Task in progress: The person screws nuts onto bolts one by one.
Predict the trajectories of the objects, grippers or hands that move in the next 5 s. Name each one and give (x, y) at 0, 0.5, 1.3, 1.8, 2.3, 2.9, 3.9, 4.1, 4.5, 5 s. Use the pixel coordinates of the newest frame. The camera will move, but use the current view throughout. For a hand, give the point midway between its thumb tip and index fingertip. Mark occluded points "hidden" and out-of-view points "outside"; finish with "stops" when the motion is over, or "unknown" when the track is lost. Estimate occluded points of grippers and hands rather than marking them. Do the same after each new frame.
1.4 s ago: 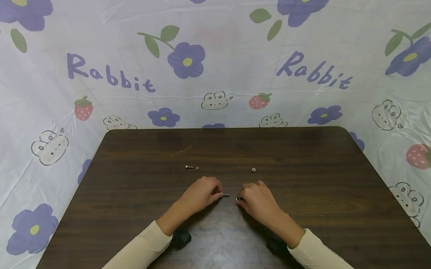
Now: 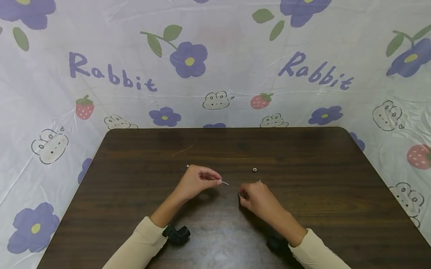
silver bolt: (225, 183) (225, 177) (231, 170) (230, 166) (230, 155) (228, 144) (227, 150) stops
silver hex nut: (240, 195) (242, 182) (238, 171) (236, 167) (236, 155) (235, 144) (233, 150) stops
left hand: (224, 177) (223, 171) (229, 165) (228, 162) (227, 153) (225, 142) (224, 147) stops
right hand: (242, 191) (241, 180) (237, 168) (234, 164) (238, 154) (236, 144) (234, 147) stops

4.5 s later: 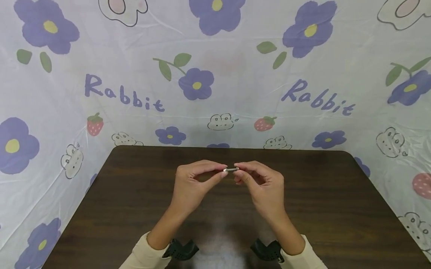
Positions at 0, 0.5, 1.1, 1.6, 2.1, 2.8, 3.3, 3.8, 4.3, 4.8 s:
silver bolt: (230, 170) (230, 170) (230, 173) (233, 177) (235, 177) (231, 174) (231, 174) (234, 175) (229, 175) (232, 180)
silver hex nut: (237, 169) (237, 170) (236, 172) (239, 176) (243, 177) (238, 174) (238, 174) (240, 175) (235, 176) (237, 180)
left hand: (228, 167) (228, 168) (229, 171) (232, 174) (233, 175) (229, 171) (230, 172) (231, 173) (227, 172) (229, 175)
right hand: (237, 167) (237, 168) (237, 171) (242, 176) (248, 175) (240, 172) (238, 173) (242, 173) (239, 176) (239, 178)

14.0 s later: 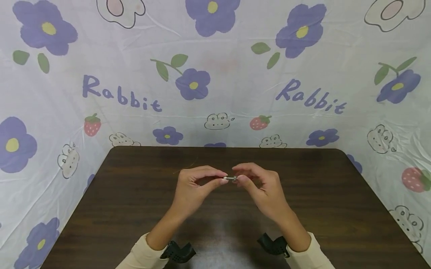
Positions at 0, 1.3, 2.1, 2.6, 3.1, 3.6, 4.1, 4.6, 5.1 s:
right hand: (237, 170) (235, 173) (237, 177) (236, 173) (236, 176) (236, 176) (237, 174) (236, 176) (237, 178)

